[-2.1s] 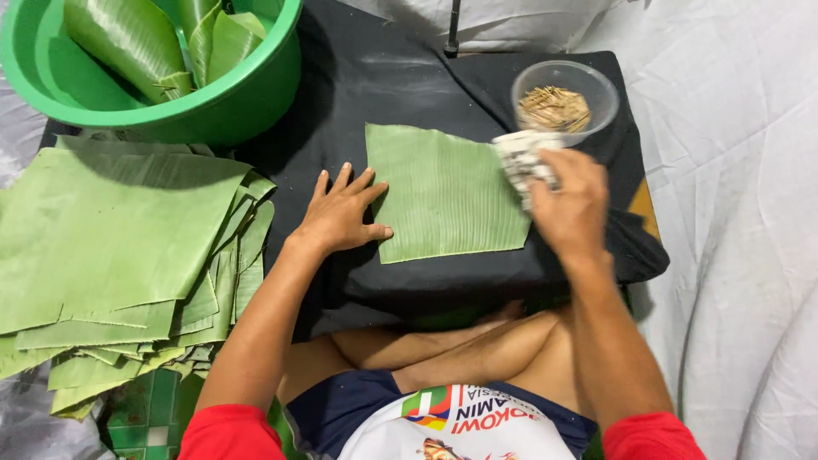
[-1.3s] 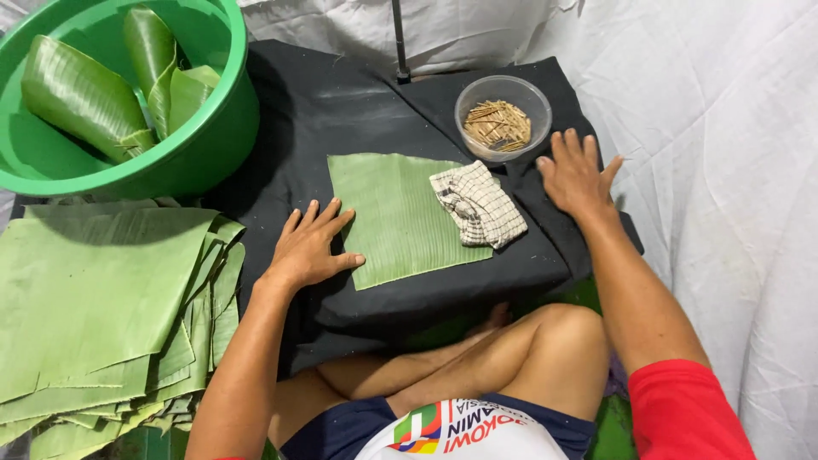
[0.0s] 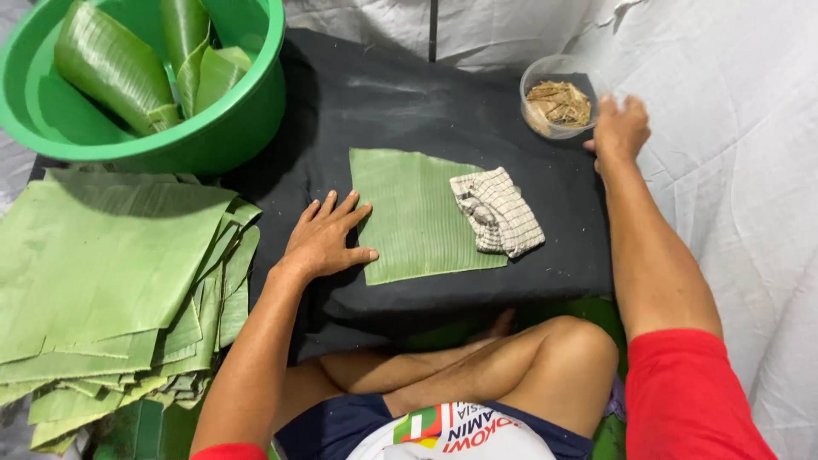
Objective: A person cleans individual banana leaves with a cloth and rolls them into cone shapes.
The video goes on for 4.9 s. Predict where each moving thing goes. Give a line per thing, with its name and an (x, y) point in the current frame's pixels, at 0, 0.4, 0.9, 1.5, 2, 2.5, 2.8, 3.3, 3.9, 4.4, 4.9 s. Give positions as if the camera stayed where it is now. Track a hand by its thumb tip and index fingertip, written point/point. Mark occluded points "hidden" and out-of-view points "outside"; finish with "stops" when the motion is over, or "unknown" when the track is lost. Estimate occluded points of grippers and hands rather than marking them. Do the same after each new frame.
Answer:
white checkered cloth: (497, 211) (490, 191) (399, 212) (509, 186) (432, 175) (410, 160) (394, 165) (404, 174) (491, 172) (424, 222) (388, 246)
right hand: (606, 98)/(628, 98) (489, 212)/(484, 191) (377, 238)/(378, 208) (503, 193)/(505, 175) (425, 184)/(422, 169) (409, 160)/(404, 146) (391, 172)/(387, 156) (400, 179)/(399, 161) (488, 173)/(490, 159) (422, 230)/(419, 213) (378, 260)/(376, 236)

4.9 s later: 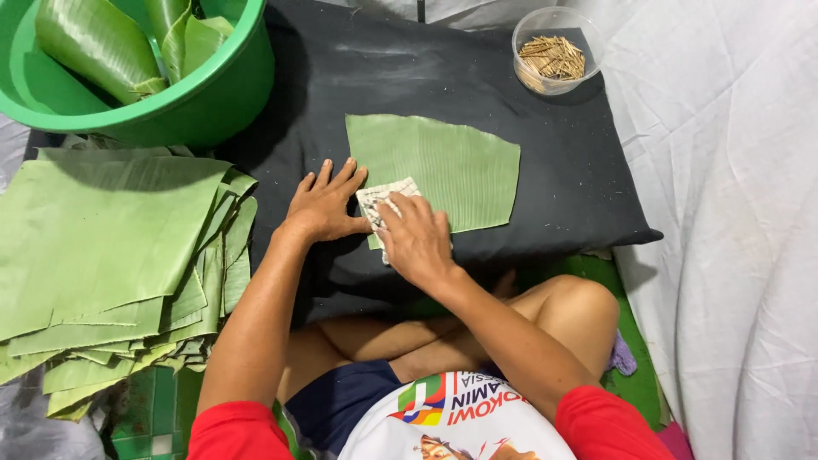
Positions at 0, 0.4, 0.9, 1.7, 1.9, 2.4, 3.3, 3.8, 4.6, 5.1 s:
banana leaf piece: (431, 175) (431, 175) (431, 175) (432, 178) (431, 177) (428, 182) (422, 195) (423, 194) (449, 185) (447, 180)
white checkered cloth: (390, 211) (519, 183) (585, 176) (567, 179) stops
left hand: (377, 226)/(361, 171) (380, 229)/(361, 173) (402, 228)/(398, 184) (432, 192)/(420, 165) (432, 185)/(418, 159) (415, 163)/(412, 148) (416, 164)/(427, 151) (412, 153)/(409, 152) (372, 163)/(392, 144) (370, 174)/(383, 161)
right hand: (381, 230)/(378, 206) (515, 192)/(515, 178) (511, 164)/(531, 134) (495, 179)/(495, 143) (499, 182)/(497, 131) (492, 184)/(463, 185) (483, 205)/(461, 198) (474, 189)/(474, 193) (502, 182)/(504, 163) (481, 182)/(525, 132)

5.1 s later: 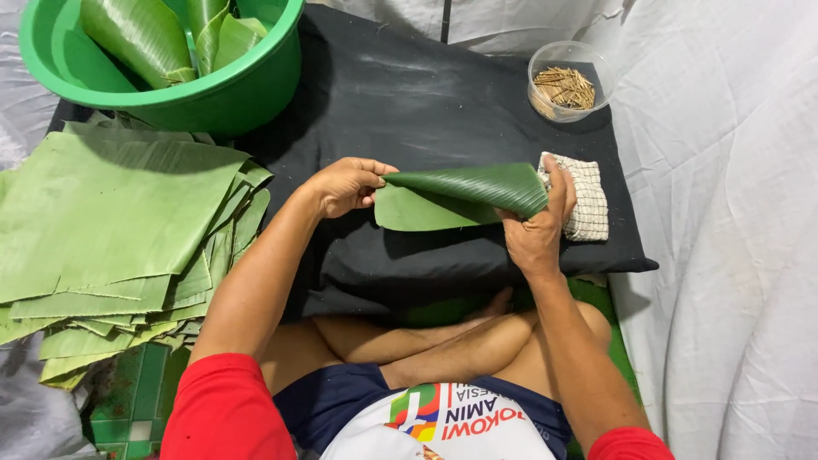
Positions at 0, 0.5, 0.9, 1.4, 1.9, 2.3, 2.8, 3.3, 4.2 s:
banana leaf piece: (460, 194) (454, 198) (461, 194) (462, 209) (461, 218) (467, 204) (465, 184) (454, 198) (462, 206)
left hand: (383, 183)/(397, 172) (364, 182)/(381, 149) (399, 213)/(403, 205) (413, 183)/(409, 165) (431, 252)/(427, 185) (423, 246)/(430, 233) (439, 247)/(428, 197) (400, 216)/(406, 178) (420, 276)/(414, 265)
right hand: (492, 199)/(540, 155) (496, 197)/(511, 182) (498, 191)/(512, 177) (494, 217)/(487, 201) (493, 210)/(488, 196) (494, 207)/(482, 190) (533, 173)/(519, 161) (521, 217)/(515, 195) (515, 199)/(502, 163)

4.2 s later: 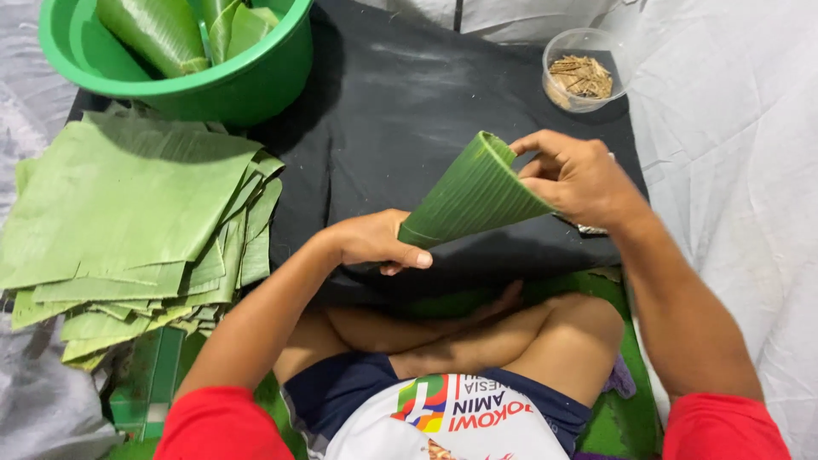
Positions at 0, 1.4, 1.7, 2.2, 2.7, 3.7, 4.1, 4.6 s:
banana leaf piece: (470, 195) (416, 116) (431, 122) (422, 120) (468, 117) (491, 105) (484, 109) (445, 96)
left hand: (428, 265)/(422, 254) (428, 157)/(447, 160) (419, 149)/(465, 148) (456, 195)/(441, 152) (485, 182)/(470, 142) (506, 161)/(500, 130) (506, 164)/(487, 130) (473, 169)/(461, 132)
right hand: (524, 188)/(511, 152) (437, 210)/(462, 165) (448, 202)/(464, 168) (454, 206)/(463, 174) (516, 171)/(516, 159) (607, 105)/(603, 103) (596, 80)/(593, 80) (510, 177)/(505, 170)

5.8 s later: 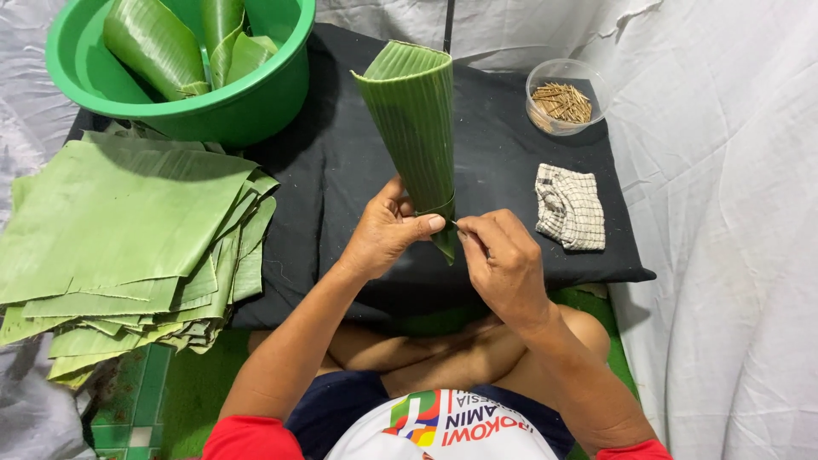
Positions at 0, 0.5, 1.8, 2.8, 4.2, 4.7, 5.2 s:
banana leaf piece: (417, 138) (431, 155) (435, 158) (454, 156) (441, 248) (433, 182) (440, 186)
wooden toothpick: (455, 225) (457, 233) (458, 244) hidden hidden hidden (441, 272)
left hand: (438, 222)/(426, 173) (436, 224)/(439, 180) (445, 234)/(446, 192) (437, 230)/(441, 187) (439, 260)/(427, 189) (436, 242)/(417, 192) (431, 230)/(421, 179)
right hand: (465, 227)/(458, 225) (466, 236)/(463, 233) (465, 246)/(474, 235) (453, 230)/(466, 198) (435, 248)/(452, 212) (434, 249)/(451, 212) (450, 230)/(465, 204)

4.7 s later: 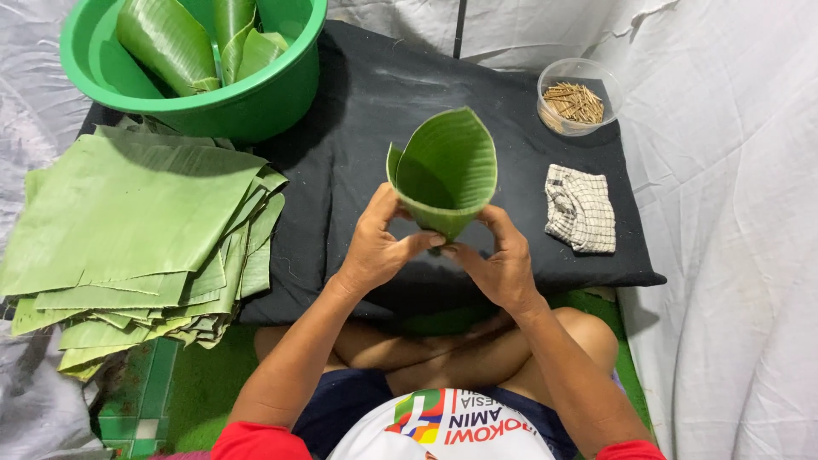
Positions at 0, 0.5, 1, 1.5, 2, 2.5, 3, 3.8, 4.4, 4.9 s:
banana leaf piece: (444, 179) (450, 183) (454, 187) (470, 194) (480, 229) (426, 230) (438, 189) (419, 181) (319, 67) outside
left hand: (445, 240)/(427, 189) (441, 228)/(431, 175) (439, 227)/(426, 171) (439, 224)/(432, 182) (441, 225)/(450, 200) (418, 221)/(416, 196) (429, 232)/(417, 196) (401, 220)/(389, 182) (310, 132)/(284, 80) outside
right hand: (443, 247)/(462, 210) (460, 228)/(475, 202) (467, 228)/(479, 195) (478, 227)/(484, 205) (489, 224)/(491, 198) (456, 230)/(461, 210) (461, 221)/(470, 190) (430, 207)/(430, 192) (338, 114)/(344, 92) outside

